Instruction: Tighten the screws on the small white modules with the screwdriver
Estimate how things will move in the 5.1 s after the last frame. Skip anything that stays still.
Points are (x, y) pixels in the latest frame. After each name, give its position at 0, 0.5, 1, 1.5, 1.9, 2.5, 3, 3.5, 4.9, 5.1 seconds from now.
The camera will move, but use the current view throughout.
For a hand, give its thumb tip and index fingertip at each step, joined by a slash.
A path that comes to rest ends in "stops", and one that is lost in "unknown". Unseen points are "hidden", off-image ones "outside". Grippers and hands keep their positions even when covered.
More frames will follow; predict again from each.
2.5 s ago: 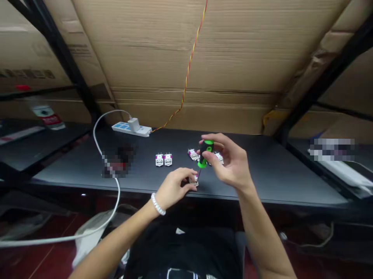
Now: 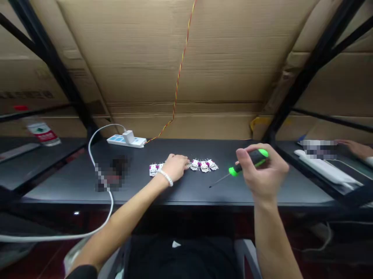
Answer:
green and black screwdriver: (242, 166) (242, 167) (243, 167) (245, 166) (244, 167) (244, 167) (240, 166) (209, 174) (207, 178) (207, 179)
left hand: (185, 167)/(189, 167) (184, 188)/(188, 187) (190, 164)/(193, 165) (191, 161)/(193, 162) (187, 163)/(191, 166) (183, 163)/(186, 165) (189, 161)/(187, 162) (199, 174)/(193, 174) (191, 169)/(189, 168) (190, 170)/(189, 171)
right hand: (235, 148)/(242, 156) (235, 149)/(241, 156) (236, 149)/(242, 157) (237, 149)/(243, 157) (236, 150)/(242, 157) (236, 150)/(242, 157) (230, 155)/(233, 158) (195, 173)/(193, 173) (196, 172)/(194, 172) (194, 174)/(191, 174)

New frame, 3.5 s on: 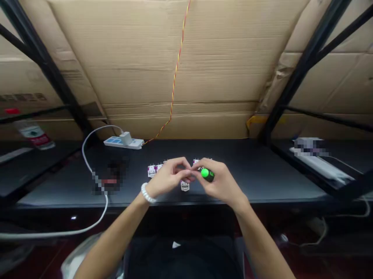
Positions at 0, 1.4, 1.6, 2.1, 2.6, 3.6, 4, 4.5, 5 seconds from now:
green and black screwdriver: (207, 174) (205, 178) (205, 179) (210, 173) (210, 174) (208, 165) (201, 166) (189, 164) (187, 164)
left hand: (197, 174)/(191, 175) (189, 169)/(187, 169) (188, 170)/(187, 172) (182, 180)/(185, 185) (182, 184)/(186, 188) (183, 186)/(186, 189) (184, 187)/(186, 188) (183, 187)/(185, 190) (181, 187)/(184, 190)
right hand: (193, 173)/(191, 173) (194, 172)/(192, 173) (192, 174)/(189, 175) (196, 170)/(198, 173) (196, 170)/(197, 174) (208, 166)/(209, 156) (199, 166)/(200, 157) (184, 167)/(186, 145) (180, 166)/(177, 150)

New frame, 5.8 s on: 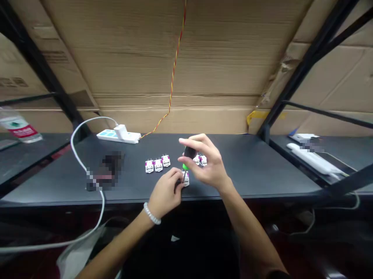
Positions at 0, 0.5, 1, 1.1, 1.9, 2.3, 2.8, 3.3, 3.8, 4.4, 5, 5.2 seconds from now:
right hand: (182, 159)/(178, 142) (185, 158)/(179, 141) (188, 153)/(180, 137) (185, 157)/(180, 142) (185, 160)/(179, 142) (189, 156)/(182, 138) (190, 155)/(181, 140) (185, 162)/(180, 145) (187, 158)/(181, 144) (194, 154)/(183, 140) (188, 157)/(180, 144) (188, 159)/(179, 138)

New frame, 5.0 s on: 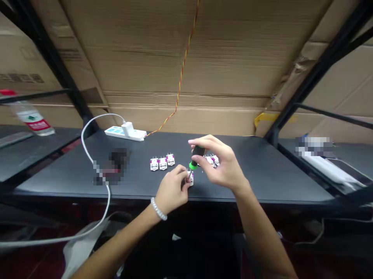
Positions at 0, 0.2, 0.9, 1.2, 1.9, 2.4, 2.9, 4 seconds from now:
green and black screwdriver: (195, 160) (194, 158) (193, 160) (193, 160) (193, 159) (194, 160) (220, 156) (259, 159)
small white and purple module: (191, 178) (190, 179) (190, 179) (191, 179) (190, 179) (193, 178) (185, 181) (183, 180)
left hand: (186, 183)/(190, 185) (186, 183)/(190, 185) (185, 184)/(190, 185) (185, 184)/(190, 185) (185, 184)/(190, 185) (186, 184)/(190, 185) (187, 188)/(192, 181) (187, 162)/(190, 166)
right hand: (194, 157)/(187, 143) (194, 158)/(186, 137) (188, 159)/(184, 144) (188, 159)/(184, 144) (194, 158)/(184, 140) (191, 160)/(185, 145) (226, 155)/(230, 135) (269, 155)/(283, 137)

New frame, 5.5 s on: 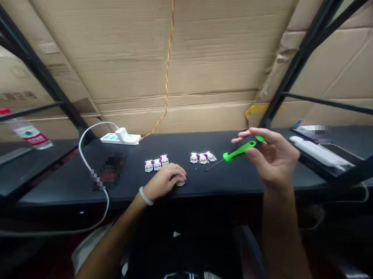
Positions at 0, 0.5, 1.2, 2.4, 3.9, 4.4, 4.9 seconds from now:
green and black screwdriver: (236, 153) (233, 154) (210, 161) (208, 163) (223, 158) (220, 159) (212, 158)
small white and purple module: (181, 181) (181, 182) hidden hidden (183, 180) (182, 180) (178, 166)
left hand: (183, 178)/(185, 183) (183, 179)/(185, 185) (184, 184)/(186, 190) (186, 185)/(188, 190) (184, 181)/(188, 179) (184, 185)/(186, 175) (176, 172)/(180, 170)
right hand: (241, 149)/(251, 130) (238, 151)/(246, 133) (214, 162)/(217, 144) (211, 163)/(213, 145) (227, 157)/(232, 138) (222, 159)/(227, 140) (213, 160)/(211, 142)

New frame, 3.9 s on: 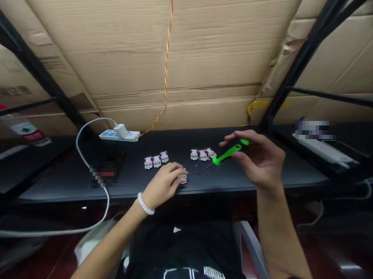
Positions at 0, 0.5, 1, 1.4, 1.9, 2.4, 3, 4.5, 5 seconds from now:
green and black screwdriver: (225, 155) (222, 156) (213, 155) (213, 156) (213, 156) (215, 155) (222, 152) stops
small white and purple module: (183, 177) (182, 177) (178, 163) (178, 164) (179, 165) (170, 179) (177, 176) stops
left hand: (184, 178)/(188, 177) (184, 182)/(186, 172) (176, 169)/(180, 167) (179, 172)/(186, 166) (182, 176)/(183, 166) (172, 187)/(171, 176) (183, 172)/(185, 168) (176, 165)/(181, 170) (177, 173)/(178, 177)
right hand: (228, 154)/(234, 135) (224, 156)/(229, 136) (213, 157)/(212, 139) (214, 157)/(212, 139) (215, 156)/(213, 138) (216, 156)/(215, 138) (224, 152)/(226, 132) stops

